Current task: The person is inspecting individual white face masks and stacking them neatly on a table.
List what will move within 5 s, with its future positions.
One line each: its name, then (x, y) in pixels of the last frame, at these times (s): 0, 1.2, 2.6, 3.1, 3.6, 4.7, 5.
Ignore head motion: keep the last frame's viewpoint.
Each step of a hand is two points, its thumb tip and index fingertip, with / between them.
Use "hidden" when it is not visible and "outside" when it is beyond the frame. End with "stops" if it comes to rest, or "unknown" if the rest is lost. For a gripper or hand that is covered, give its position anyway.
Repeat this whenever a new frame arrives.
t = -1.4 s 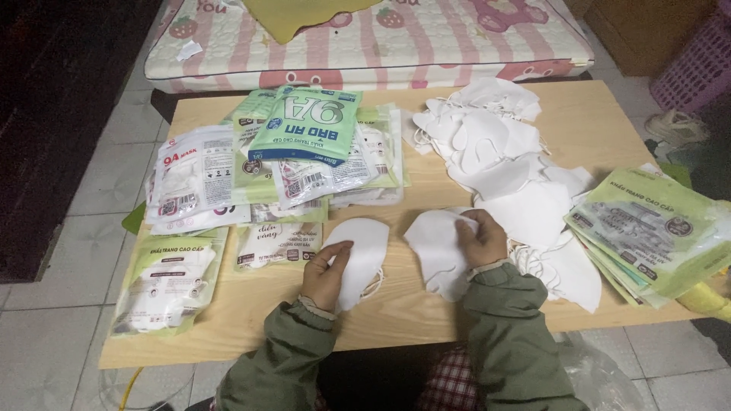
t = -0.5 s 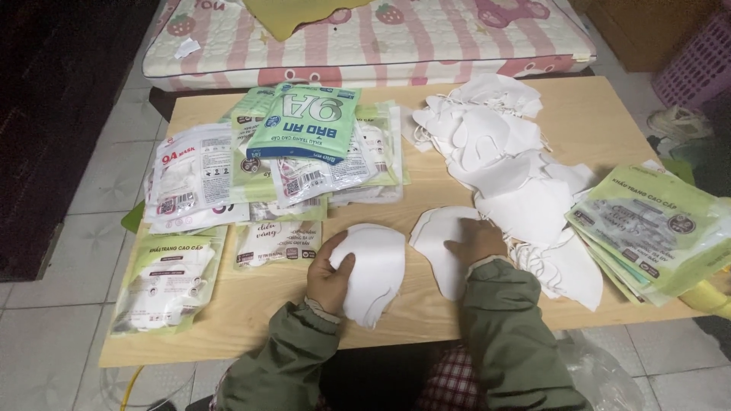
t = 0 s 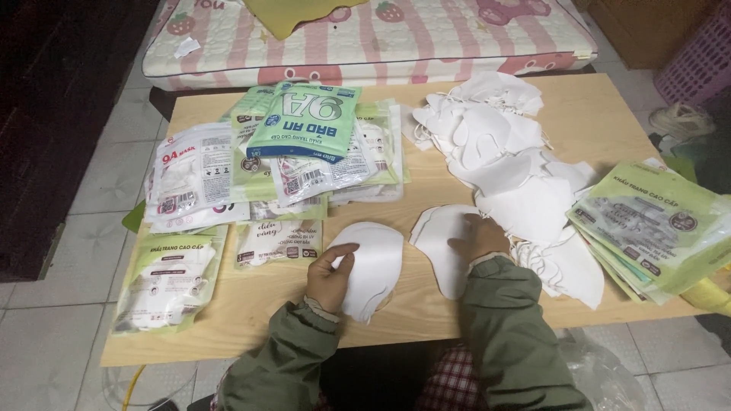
white face mask: (445, 243) (373, 266) hidden hidden hidden hidden hidden
white face mask: hidden (440, 241) (452, 237) (388, 264) (378, 267) hidden hidden
white face mask: hidden hidden hidden (449, 241) (449, 241) (390, 268) (379, 272)
left hand: (345, 254)/(352, 244) (349, 257)/(348, 241) (348, 259)/(348, 244) (366, 253)/(357, 245) (347, 253)/(346, 246) (356, 253)/(354, 245) (353, 254)/(351, 248)
right hand: (455, 241)/(467, 219) (453, 228)/(462, 212) (476, 230)/(473, 220) (407, 249)/(401, 241) (458, 233)/(475, 215) (418, 234)/(420, 228) (425, 226)/(422, 223)

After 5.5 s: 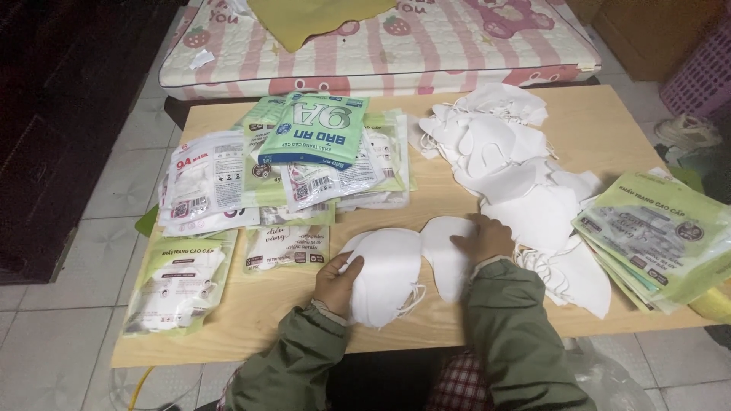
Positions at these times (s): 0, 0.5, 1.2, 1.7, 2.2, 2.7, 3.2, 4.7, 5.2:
white face mask: (448, 252) (448, 246) (390, 276) (384, 279) (383, 279) (381, 278) (372, 272) hidden hidden
white face mask: hidden hidden (452, 247) (452, 247) (446, 255) (452, 245) (428, 249) (359, 274) (358, 273)
left hand: (355, 258)/(355, 254) (355, 258)/(352, 248) (358, 259)/(357, 255) (356, 259)/(357, 257) (357, 258)/(358, 257) (355, 258)/(355, 256) (356, 257)/(357, 252) (347, 257)/(332, 234) (347, 257)/(351, 246)
right hand: (455, 237)/(474, 219) (479, 218)/(483, 214) (414, 241)/(417, 237) (455, 242)/(474, 221) (466, 239)/(472, 227) (485, 218)/(489, 211) (459, 224)/(462, 220) (453, 231)/(464, 223) (465, 230)/(476, 219)

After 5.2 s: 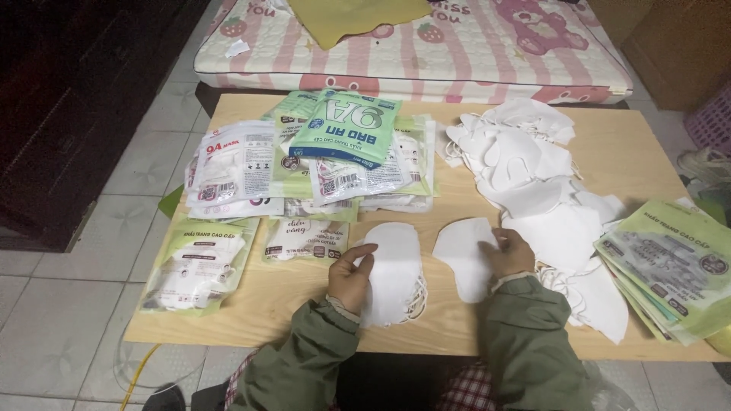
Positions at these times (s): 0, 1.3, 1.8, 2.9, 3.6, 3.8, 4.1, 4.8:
stack of white face masks: (389, 274) (388, 277) (388, 274) (388, 274) (393, 281) (392, 283) (398, 286) (398, 274)
white face mask: (464, 253) (444, 239) (390, 272) (389, 272) hidden hidden hidden hidden
white face mask: hidden hidden hidden (546, 228) (438, 275) (421, 283) (425, 286) (407, 274)
left hand: (367, 258)/(372, 247) (368, 255)/(373, 256) (377, 257)/(359, 239) (372, 262)/(371, 250) (383, 257)/(383, 254) (389, 264)/(391, 258) (388, 267)/(391, 263) (369, 250)/(375, 258)
right hand: (485, 243)/(496, 232) (475, 235)/(471, 231) (429, 250)/(426, 245) (581, 239)/(588, 233) (466, 245)/(466, 241) (449, 249)/(448, 245) (447, 250)/(445, 247) (441, 260)/(442, 252)

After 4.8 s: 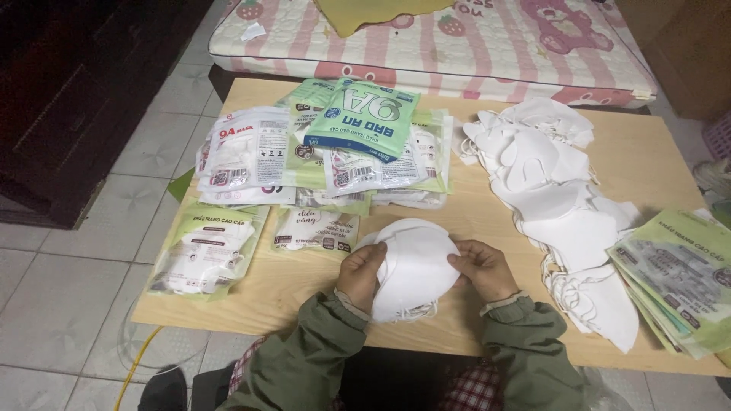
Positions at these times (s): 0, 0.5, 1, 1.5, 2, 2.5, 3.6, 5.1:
stack of white face masks: (407, 269) (406, 273) (408, 274) (404, 275) (404, 274) (406, 275) (400, 276) (375, 233)
small bunch of white face masks: hidden hidden hidden hidden hidden hidden (500, 244) (438, 215)
left hand: (379, 244)/(385, 253) (390, 249)/(392, 258) (389, 248)/(391, 254) (386, 259)/(386, 253) (387, 258)/(385, 251) (387, 259)/(387, 252) (382, 263)/(387, 248) (351, 230)/(348, 224)
right hand: (451, 258)/(452, 250) (453, 255)/(453, 251) (451, 254)/(454, 248) (500, 372)/(499, 360) unknown

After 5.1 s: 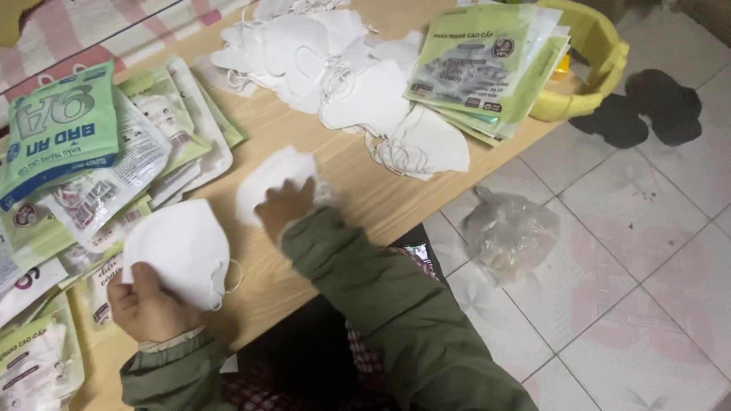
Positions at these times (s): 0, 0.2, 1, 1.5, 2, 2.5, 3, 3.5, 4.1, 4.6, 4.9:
stack of white face masks: (179, 253) (223, 242) (280, 233) (272, 237) (268, 238) (264, 242) (251, 243) (248, 246) (263, 262) (253, 257) (253, 256)
small bunch of white face masks: (278, 186) (315, 173) (307, 203) (286, 214) stops
white face mask: hidden hidden hidden (350, 190) (350, 190) (350, 190) (348, 193) (353, 196) (280, 256) (263, 251) (262, 251)
left hand: (139, 271)/(134, 265) (178, 231)/(175, 233) (245, 220)/(243, 205) (239, 225)/(245, 216) (237, 226)/(244, 219) (237, 229)/(240, 224) (223, 233)/(232, 224) (223, 237)/(228, 231) (245, 241)/(245, 236) (229, 239)/(231, 233) (229, 242)/(232, 230)
right hand: (273, 223)/(264, 210) (319, 194)/(307, 182) (330, 188)/(340, 141) (344, 167)/(343, 141) (348, 173)/(338, 154) (346, 175)/(336, 158) (343, 177)/(328, 158) (335, 167)/(327, 162) (267, 231)/(263, 225) (320, 189)/(313, 173) (343, 192)/(336, 158)

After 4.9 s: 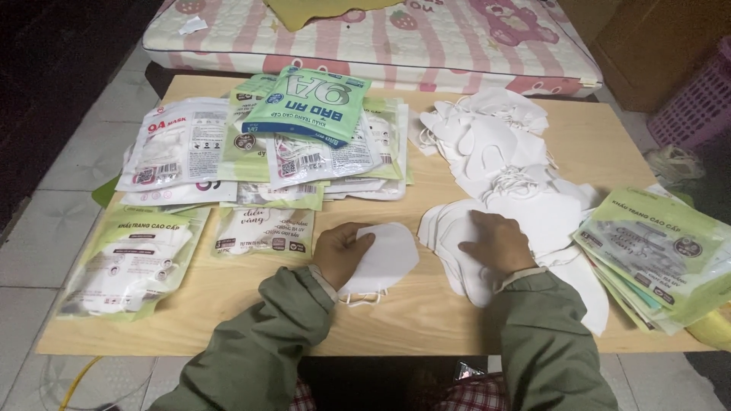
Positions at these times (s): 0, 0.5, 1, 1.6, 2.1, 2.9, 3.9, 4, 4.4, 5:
stack of white face masks: (379, 259) (377, 258) (380, 263) (383, 266) (383, 262) (380, 260) (389, 272) (386, 269) stops
white face mask: (465, 247) (465, 247) (466, 253) (408, 277) (384, 260) (378, 257) hidden hidden hidden hidden
white face mask: hidden hidden hidden (469, 241) (469, 241) (465, 262) (387, 272) (383, 268) stops
white face mask: hidden hidden hidden hidden hidden hidden (464, 235) (464, 235) (464, 235) (456, 263)
left hand: (370, 237)/(373, 229) (367, 239)/(365, 215) (369, 242)/(379, 238) (394, 247)/(387, 235) (369, 240)/(375, 228) (366, 236)/(377, 228) (383, 240)/(384, 230) (376, 237)/(380, 227) (371, 238)/(380, 225) (370, 238)/(380, 228)
right hand: (467, 245)/(473, 214) (468, 246)/(478, 223) (467, 246)/(470, 224) (402, 260)/(409, 247) (465, 245)/(474, 220) (483, 245)/(482, 228) (406, 249)/(406, 243) (416, 244)/(418, 233) (464, 248)/(477, 218) (464, 247)/(477, 227)

